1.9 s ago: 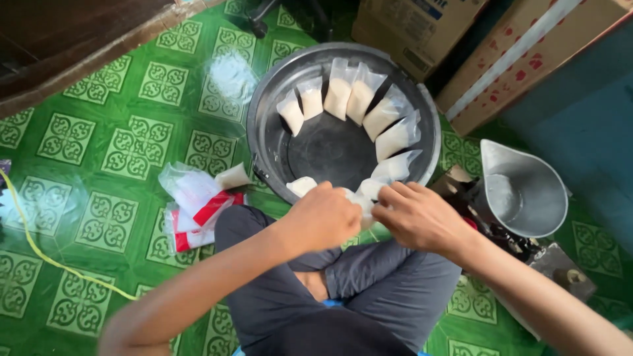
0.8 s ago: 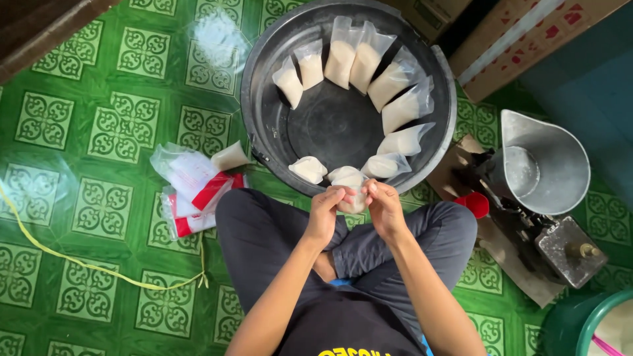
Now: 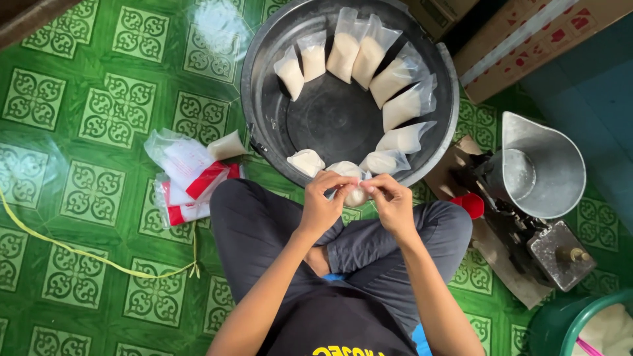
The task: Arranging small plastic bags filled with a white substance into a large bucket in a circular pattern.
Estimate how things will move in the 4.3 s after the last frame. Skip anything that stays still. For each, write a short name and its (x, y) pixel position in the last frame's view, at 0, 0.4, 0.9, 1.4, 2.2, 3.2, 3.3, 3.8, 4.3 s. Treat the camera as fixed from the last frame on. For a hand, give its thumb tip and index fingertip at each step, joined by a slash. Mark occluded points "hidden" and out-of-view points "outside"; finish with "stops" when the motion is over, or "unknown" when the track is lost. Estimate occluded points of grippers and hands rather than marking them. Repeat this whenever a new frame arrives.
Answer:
left hand: (356, 185)/(358, 180) (356, 191)/(353, 184) (357, 190)/(355, 167) (358, 198)/(352, 176) (357, 196)/(352, 182) (359, 190)/(360, 186) (359, 188)/(358, 188) (347, 188)/(336, 196) (357, 192)/(347, 184)

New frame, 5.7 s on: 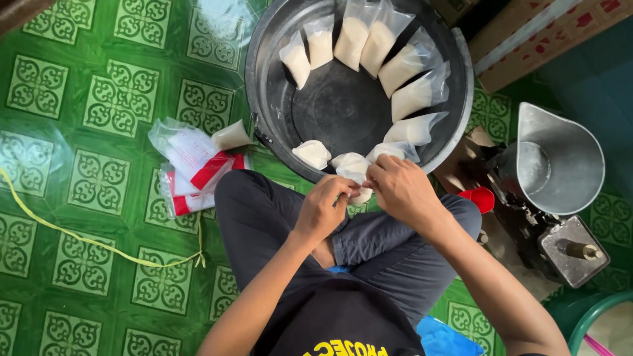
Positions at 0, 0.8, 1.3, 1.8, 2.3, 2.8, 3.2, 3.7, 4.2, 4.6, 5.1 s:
small clear plastic bag of white granules: (360, 194) (350, 192) stops
left hand: (354, 187)/(352, 197) (359, 183)/(349, 184) (350, 184)/(353, 182) (349, 181)/(339, 172) (350, 188)/(338, 170) (354, 185)/(340, 184) (352, 180)/(358, 182) (350, 181)/(343, 182) (345, 176)/(341, 181) (348, 175)/(341, 176) (353, 180)/(342, 181)
right hand: (365, 181)/(376, 182) (353, 182)/(355, 173) (352, 180)/(350, 176) (352, 181)/(350, 180) (355, 182)/(349, 185) (355, 189)/(357, 189) (353, 190)/(357, 190) (354, 184)/(358, 186) (356, 190)/(362, 194) (348, 198)/(360, 192) (354, 189)/(358, 191)

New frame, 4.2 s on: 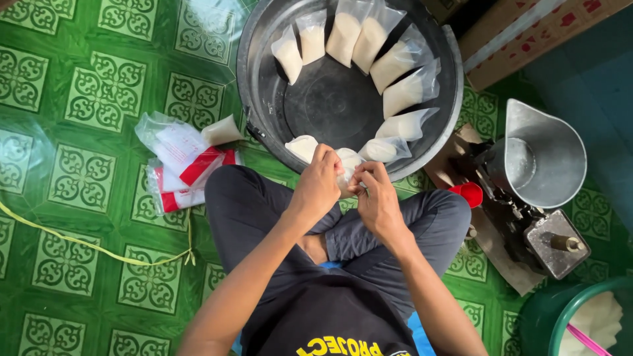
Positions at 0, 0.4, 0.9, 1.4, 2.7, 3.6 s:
small clear plastic bag of white granules: (345, 182) (345, 183) (344, 185) (343, 184) (340, 232) (182, 165)
left hand: (339, 169)/(335, 174) (342, 168)/(335, 169) (347, 174)/(336, 175) (340, 169)/(330, 172) (337, 235)/(329, 217) (179, 166)/(175, 170)
right hand: (350, 184)/(356, 187) (343, 191)/(354, 185) (348, 182)/(352, 185) (336, 197)/(352, 179) (361, 244)/(349, 207) (392, 242)/(410, 223)

